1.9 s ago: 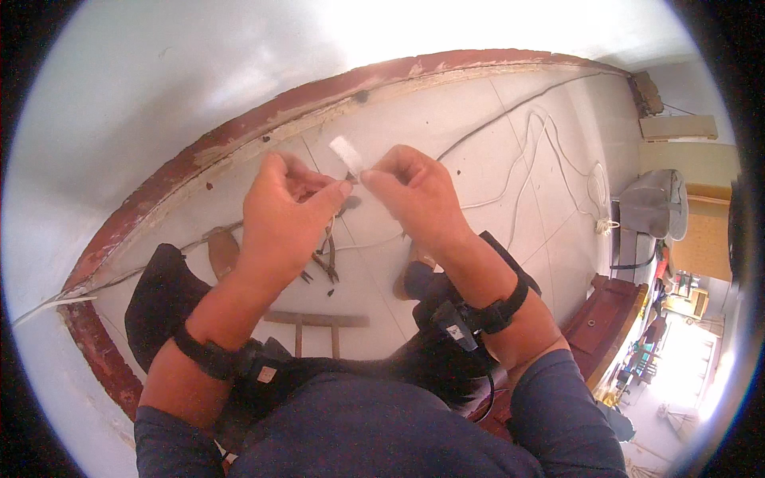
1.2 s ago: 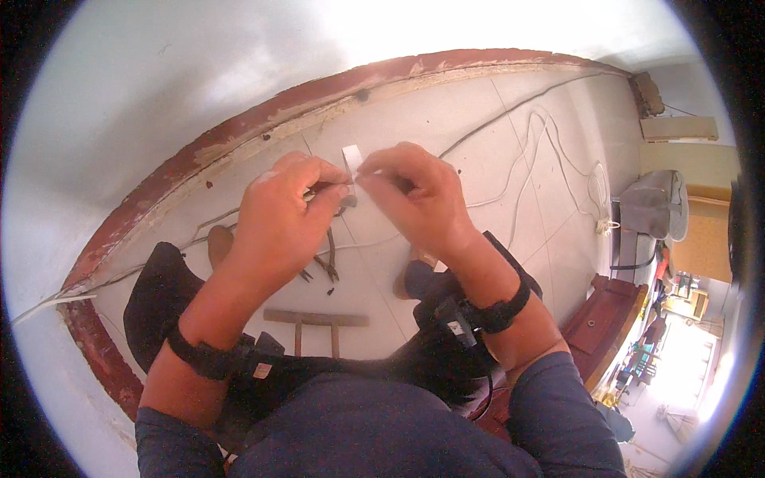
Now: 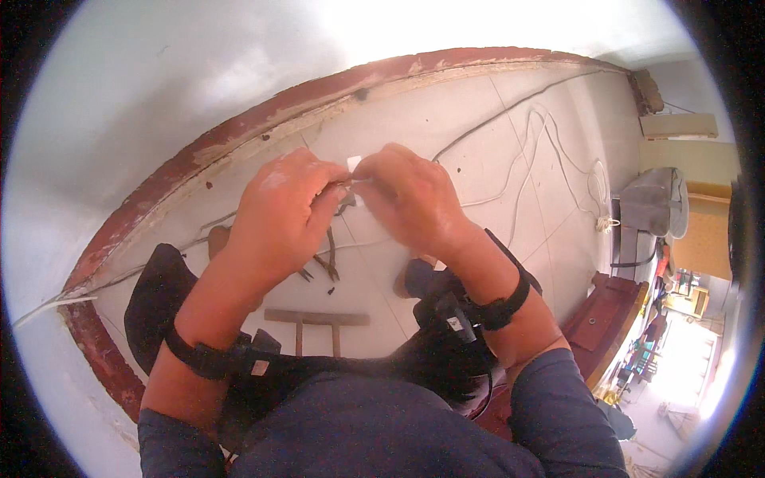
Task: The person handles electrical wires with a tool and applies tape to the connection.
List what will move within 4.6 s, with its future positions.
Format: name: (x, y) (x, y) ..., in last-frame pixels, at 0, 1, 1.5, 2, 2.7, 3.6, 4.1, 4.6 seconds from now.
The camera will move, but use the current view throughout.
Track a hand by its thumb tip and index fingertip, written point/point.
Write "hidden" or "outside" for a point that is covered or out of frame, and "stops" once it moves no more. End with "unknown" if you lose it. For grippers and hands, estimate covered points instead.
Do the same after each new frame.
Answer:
white tape roll: (355, 167) (358, 214) (374, 190) (374, 163) (354, 172) (356, 218) (362, 219) (361, 227)
spliced electrical cable: (350, 183) (347, 180) (347, 186) (352, 189) (350, 190) (358, 198) (349, 191) (348, 192)
left hand: (336, 188)/(338, 176) (335, 187)/(335, 178) (332, 190)/(332, 183) (338, 193)/(336, 188) (335, 190)/(334, 185) (338, 201)/(337, 195) (331, 193)/(333, 187) (331, 197)/(337, 188)
right hand: (361, 185)/(366, 172) (368, 193)/(358, 174) (364, 181)/(362, 174) (378, 161)/(377, 148) (368, 164)/(370, 161) (382, 206)/(366, 186) (364, 206)/(362, 181) (364, 203)/(363, 185)

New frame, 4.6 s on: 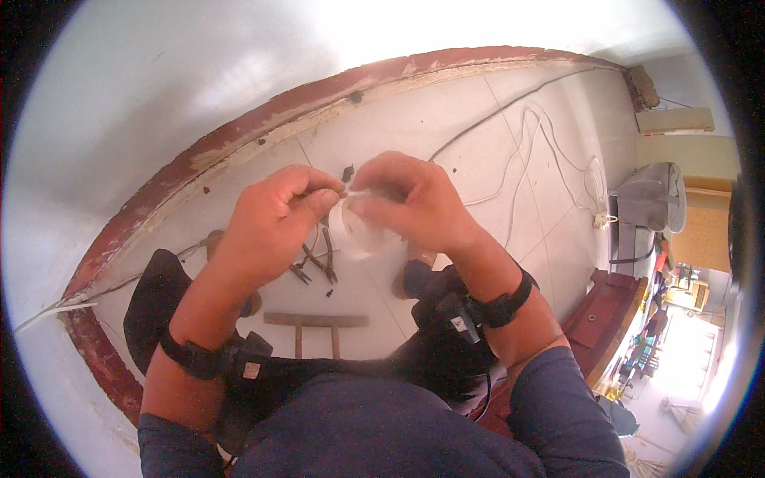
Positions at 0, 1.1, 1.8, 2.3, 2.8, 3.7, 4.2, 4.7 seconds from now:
white tape roll: (357, 228) (327, 194) (329, 170) (348, 163) (351, 188) (356, 220) (358, 174) (352, 165)
spliced electrical cable: (344, 194) (357, 195) (349, 198) (345, 190) (346, 192) (361, 192) stops
left hand: (327, 199)/(333, 190) (333, 185)/(337, 179) (331, 179)/(318, 168) (328, 176)/(308, 167) (323, 200)/(316, 188) (346, 219)/(359, 206) (345, 219)/(369, 202) (343, 209)/(349, 201)
right hand: (360, 204)/(359, 186) (371, 210)/(361, 189) (370, 197)/(363, 184) (370, 195)/(357, 182) (370, 197)/(365, 181) (375, 196)/(372, 181) stops

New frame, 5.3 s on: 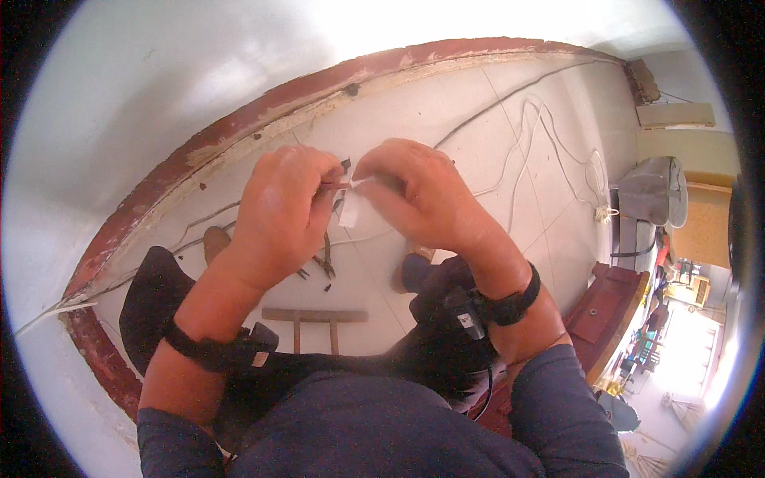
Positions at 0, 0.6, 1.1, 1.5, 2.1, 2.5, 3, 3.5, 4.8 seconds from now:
white tape roll: (348, 207) (351, 212) (343, 215) (366, 203) (361, 163) (354, 186) (345, 217) (341, 201) (348, 224)
spliced electrical cable: (350, 184) (350, 191) (342, 184) (344, 190) (347, 190) (349, 197) (339, 183) (330, 172) (340, 191)
left hand: (326, 189)/(332, 171) (338, 193)/(333, 192) (328, 185)/(325, 188) (333, 193)/(330, 192) (333, 189)/(327, 187) (337, 196)/(333, 193) (325, 182)/(323, 178) (318, 168)/(317, 166) (324, 192)/(324, 186)
right hand: (368, 185)/(367, 174) (368, 195)/(364, 179) (362, 199)/(353, 185) (363, 186)/(361, 170) (362, 184)/(350, 155) (354, 170)/(362, 148) (364, 197)/(352, 185) (357, 223)/(346, 162) (359, 187)/(349, 177)

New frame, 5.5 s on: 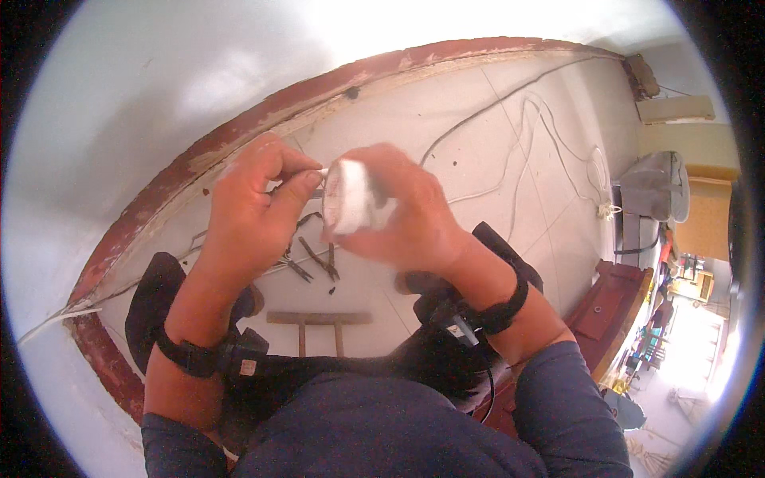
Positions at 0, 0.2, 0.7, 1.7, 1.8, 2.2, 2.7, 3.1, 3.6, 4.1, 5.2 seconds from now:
white tape roll: (345, 197) (373, 153) (343, 186) (362, 217) (362, 217) (359, 215) (334, 191) (335, 190) (317, 209) (319, 186) (343, 219)
spliced electrical cable: (324, 173) (331, 176) (337, 189) (335, 181) (334, 184) (338, 186) (329, 174) (330, 175) (322, 169) (313, 173) (335, 182)
left hand: (309, 174)/(306, 171) (315, 181)/(309, 175) (321, 189)/(321, 185) (313, 179)/(316, 174) (314, 187)/(322, 173) (322, 188)/(325, 177) (313, 179)/(312, 171) (310, 178)/(310, 170) (308, 171)/(309, 165) (309, 167)/(312, 164) (316, 181)/(317, 173)
right hand: (340, 221)/(342, 159) (350, 183)/(354, 166) (340, 167)/(354, 156) (348, 188)/(355, 186) (348, 190)/(356, 188) (349, 194)/(349, 182) (363, 193)/(356, 171) (362, 187)/(344, 155) (348, 201)/(337, 166) (333, 215)/(335, 153) (360, 183)/(340, 179)

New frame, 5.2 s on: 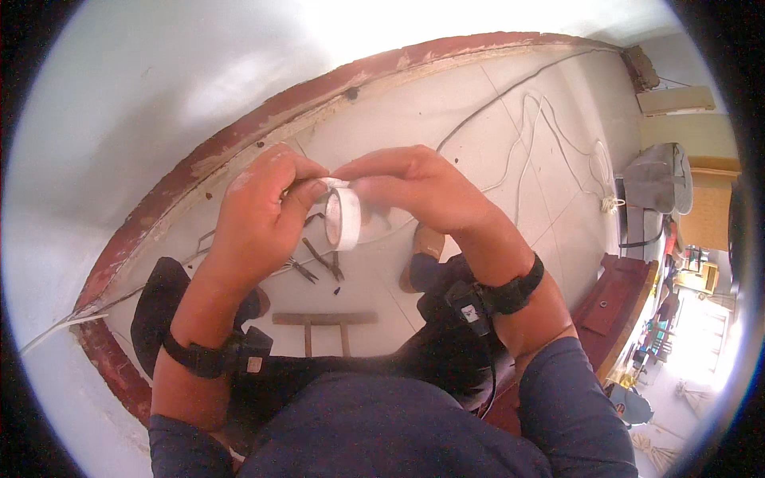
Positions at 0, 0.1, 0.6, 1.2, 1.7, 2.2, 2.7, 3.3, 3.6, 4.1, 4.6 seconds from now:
white tape roll: (342, 219) (340, 213) (339, 171) (338, 185) (345, 219) (339, 199) (345, 182) (341, 223) (347, 226) (353, 179) (340, 173)
spliced electrical cable: (332, 182) (328, 179) (323, 176) (342, 188) (337, 183) (325, 182) (345, 197) (340, 188) (342, 190) (338, 187) (347, 196)
left hand: (314, 182)/(314, 174) (311, 180)/(311, 172) (313, 177)/(314, 169) (323, 189)/(324, 184) (319, 186)/(319, 176) (313, 182)/(316, 178) (331, 199)/(332, 194) (321, 188)/(322, 183) (322, 191)/(326, 185) (320, 189)/(326, 184) (329, 200)/(330, 195)
right hand: (357, 182)/(338, 179) (357, 180)/(337, 175) (348, 215)/(341, 153) (352, 158)/(354, 156) (359, 209)/(340, 177) (355, 241)/(341, 159) (353, 159)/(363, 150) (357, 226)/(342, 167) (378, 242)/(345, 161) (352, 228)/(351, 153) (355, 158)/(360, 153)

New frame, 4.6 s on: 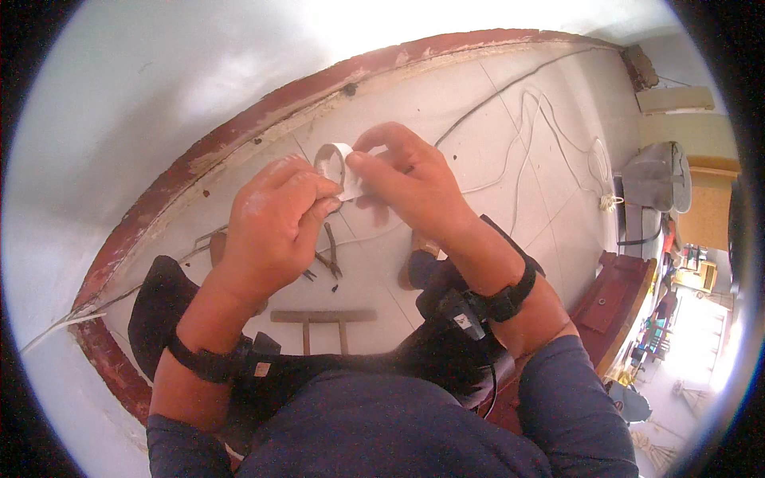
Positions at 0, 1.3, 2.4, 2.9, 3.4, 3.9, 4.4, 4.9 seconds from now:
white tape roll: (338, 171) (352, 227) (324, 162) (347, 151) (358, 132) (351, 159) (339, 188) (338, 193)
spliced electrical cable: (345, 195) (343, 192) (328, 199) (339, 174) (353, 158) (351, 164) (349, 158) (359, 179)
left hand: (327, 199)/(329, 193) (323, 212)/(331, 187) (309, 163)/(306, 156) (346, 217)/(337, 185) (341, 188)/(324, 151) (349, 191)/(337, 164) (321, 166)/(329, 181) (304, 150)/(331, 187)
right hand: (354, 156)/(358, 150) (366, 189)/(357, 191) (341, 202)/(347, 198) (362, 162)/(364, 181) (374, 164)/(369, 173) (369, 150)/(370, 179) (370, 156)/(374, 159) (374, 189)/(362, 177)

